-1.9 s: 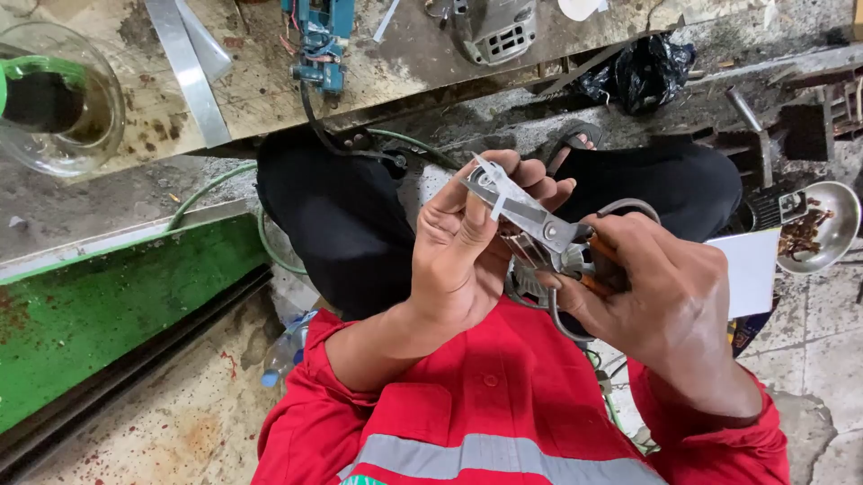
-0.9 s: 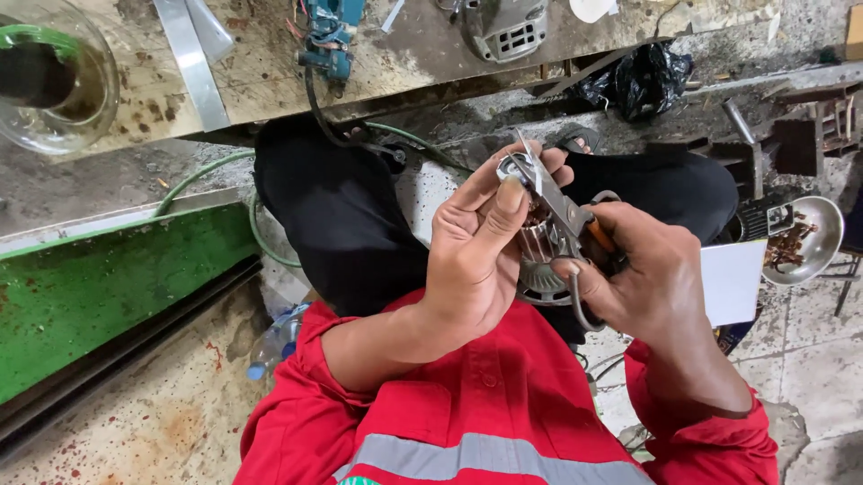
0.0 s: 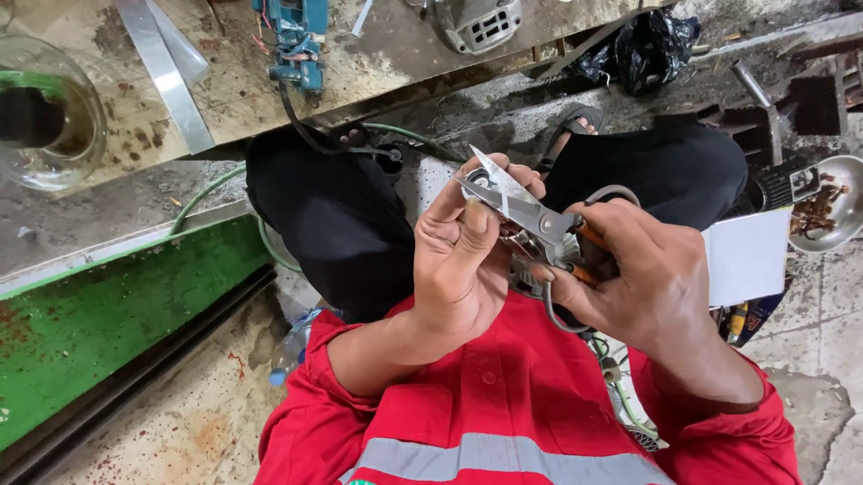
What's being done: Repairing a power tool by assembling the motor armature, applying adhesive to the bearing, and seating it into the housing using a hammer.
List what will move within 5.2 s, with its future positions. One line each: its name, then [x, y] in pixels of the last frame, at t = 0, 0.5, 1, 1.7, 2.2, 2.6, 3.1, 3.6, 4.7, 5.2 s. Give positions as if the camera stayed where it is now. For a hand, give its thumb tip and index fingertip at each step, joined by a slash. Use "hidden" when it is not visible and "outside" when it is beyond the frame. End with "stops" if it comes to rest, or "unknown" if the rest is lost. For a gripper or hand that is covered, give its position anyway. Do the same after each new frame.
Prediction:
motor armature with fan and bearing: [519, 242] [520, 238] [502, 263] [504, 251] [511, 248] [514, 250] [515, 251] [511, 249] [501, 263] [497, 263]
orange-handled scissors: [558, 232] [559, 225] [752, 22] [729, 45] [559, 238] [558, 239] [556, 237] [551, 239] [743, 1] outside
left hand: [483, 210]/[501, 158] [486, 208]/[499, 159] [455, 205]/[501, 174] [486, 217]/[521, 176] [483, 223]/[507, 168] [488, 226]/[502, 169] [488, 218]/[510, 173] [482, 220]/[510, 175] [452, 205]/[502, 186] [471, 206]/[506, 193]
right hand: [539, 263]/[574, 214] [538, 261]/[573, 223] outside/[740, 35] [712, 30]/[687, 39] [539, 271]/[580, 225] [537, 266]/[574, 221] [531, 269]/[572, 221] [531, 270]/[570, 221] outside/[754, 35] outside

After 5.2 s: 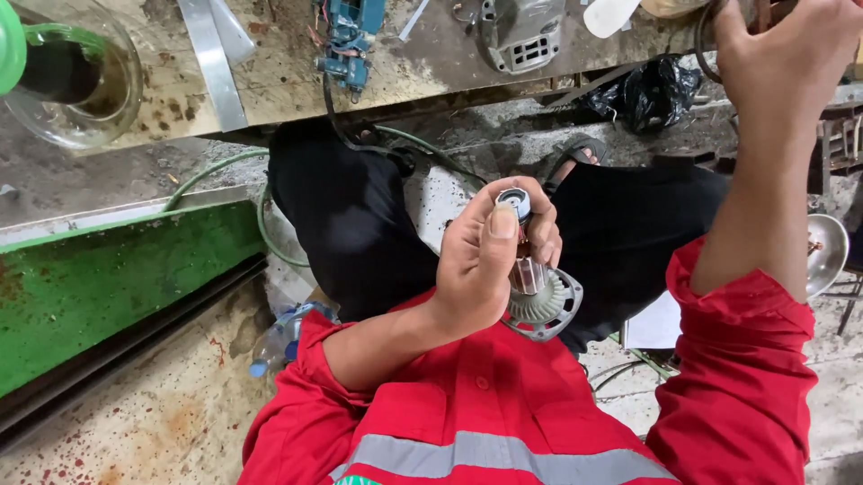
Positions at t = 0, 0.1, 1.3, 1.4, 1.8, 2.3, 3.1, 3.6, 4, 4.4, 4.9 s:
motor armature with fan and bearing: [529, 272] [528, 273] [532, 256] [536, 258] [543, 267] [545, 269] [550, 263] [546, 264] [532, 262] [535, 255] [544, 250]
orange-handled scissors: [735, 24] [734, 22] [737, 52] stops
white glue bottle: [610, 15] [610, 15] [667, 256] [654, 284] [652, 295] [650, 322] [707, 300] [791, 147] [624, 39] stops
left hand: [512, 215]/[543, 208] [513, 214]/[542, 206] [493, 207]/[546, 189] [497, 210]/[551, 194] [503, 222]/[556, 202] [509, 225]/[559, 204] [533, 242]/[570, 213] [515, 211]/[562, 199] [498, 195]/[551, 183] [497, 194]/[542, 179] [518, 200]/[566, 169]
right hand: outside/[767, 28] outside/[768, 22] [658, 276]/[716, 238] [636, 299]/[693, 269] [623, 304]/[686, 285] [603, 325]/[653, 291] [652, 280]/[704, 254] [793, 171]/[812, 130] [630, 31]/[669, 18] [667, 79]/[686, 67] [532, 267]/[581, 172]

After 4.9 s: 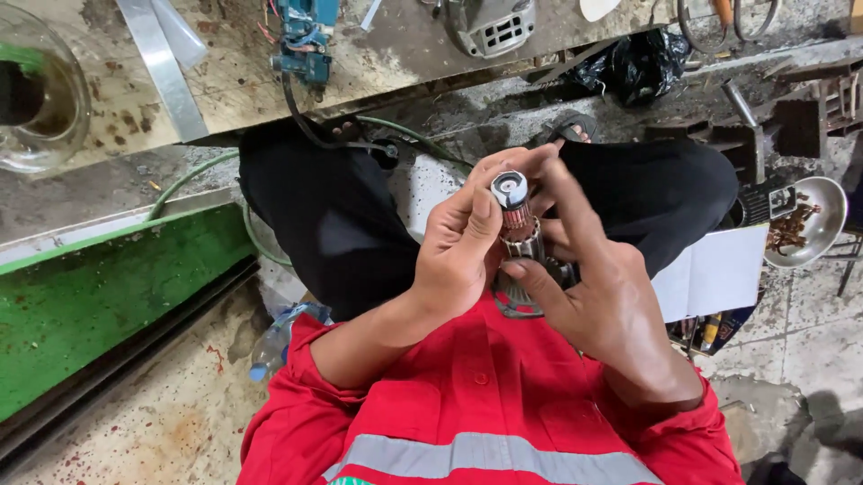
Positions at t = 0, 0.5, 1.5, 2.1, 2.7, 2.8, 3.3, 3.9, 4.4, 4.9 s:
motor armature with fan and bearing: [520, 245] [529, 248] [486, 279] [494, 297] [495, 299] [495, 299] [497, 297] [499, 296] stops
white glue bottle: [599, 7] [599, 7] [693, 136] [684, 248] stops
left hand: [488, 197]/[538, 158] [524, 230]/[526, 151] [474, 234]/[502, 179] [488, 246]/[519, 194] [489, 246]/[516, 197] [487, 246]/[517, 197] [489, 245]/[516, 197] stops
right hand: [511, 263]/[556, 160] [521, 261]/[566, 164] [694, 168]/[729, 126] [672, 257]/[718, 208] [661, 254]/[708, 205] [659, 252]/[707, 208] [660, 253]/[707, 212] [651, 248]/[704, 212] [645, 249]/[701, 213] [638, 246]/[694, 210]

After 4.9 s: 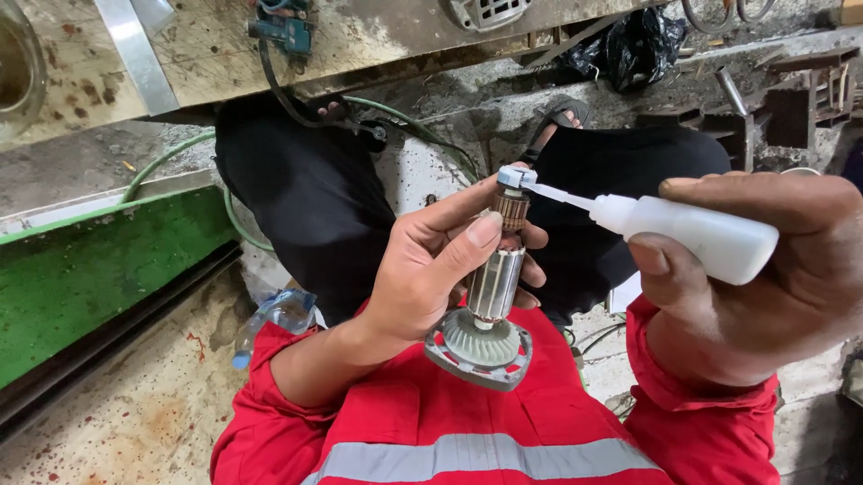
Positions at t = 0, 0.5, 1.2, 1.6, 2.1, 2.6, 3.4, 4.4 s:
motor armature with fan and bearing: [496, 279] [495, 279] [490, 252] [500, 226] [498, 227] stops
white glue bottle: [690, 234] [829, 34] outside stops
left hand: [489, 229]/[515, 177] [488, 229]/[519, 186] [477, 212]/[491, 154] [485, 194]/[481, 140] [487, 195]/[488, 144] [479, 198]/[493, 148] [476, 194]/[479, 169] [468, 202]/[478, 172]
right hand: [640, 231]/[699, 194] [827, 61]/[836, 15] outside [504, 241]/[517, 158] [489, 247]/[512, 142] [501, 233]/[525, 151] [505, 242]/[515, 162] [499, 242]/[507, 161]

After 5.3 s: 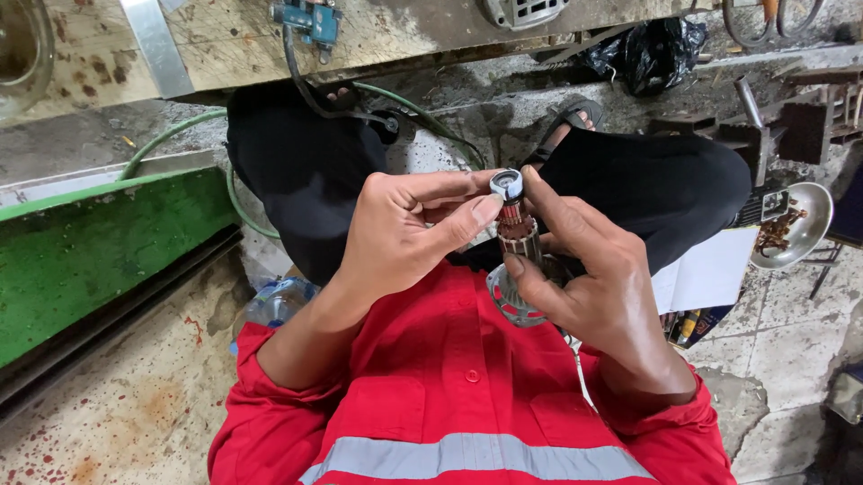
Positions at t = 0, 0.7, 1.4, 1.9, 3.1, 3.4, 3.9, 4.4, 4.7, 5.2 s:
motor armature with fan and bearing: [519, 244] [517, 243] [514, 244] [560, 338] [562, 323] [552, 297] [538, 271] [537, 266] [545, 257] [589, 399]
left hand: [493, 208]/[503, 180] [492, 208]/[498, 177] [494, 211]/[498, 182] [553, 358]/[551, 291] [568, 350]/[559, 281] [550, 302]/[555, 250] [546, 274]/[547, 224] [558, 268]/[547, 215] [496, 201]/[516, 191] [619, 447]/[659, 363]
right hand: [515, 252]/[531, 173] [514, 251]/[526, 179] [513, 253]/[525, 187] [531, 376]/[592, 311] [533, 344]/[602, 285] [523, 328]/[591, 264] [528, 284]/[582, 238] [527, 280]/[571, 227] [535, 276]/[607, 197] [596, 408]/[664, 384]

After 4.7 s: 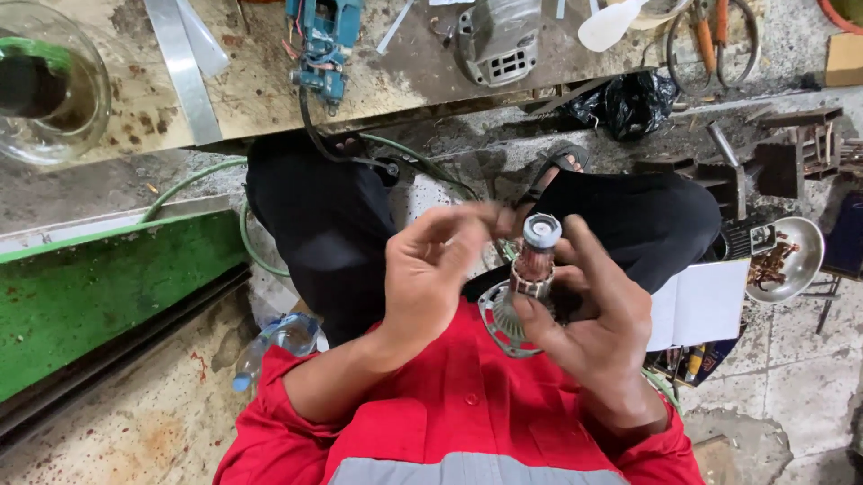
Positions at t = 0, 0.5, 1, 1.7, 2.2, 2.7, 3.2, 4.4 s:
motor armature with fan and bearing: [529, 280] [564, 396] [518, 274] [531, 254] [559, 301] [570, 300] [556, 297] [561, 322]
left hand: [479, 227]/[497, 220] [585, 428]/[613, 352] [526, 260]/[535, 222] [434, 226]/[468, 155] [515, 327]/[501, 273] [478, 294]/[489, 265] [467, 283]/[459, 258] [457, 285]/[459, 293]
right hand: [521, 298]/[579, 226] [578, 414]/[631, 383] [518, 327]/[571, 256] [560, 333]/[578, 230] [575, 367]/[591, 245] [565, 360]/[642, 268] [548, 361]/[627, 276] [559, 364]/[654, 342]

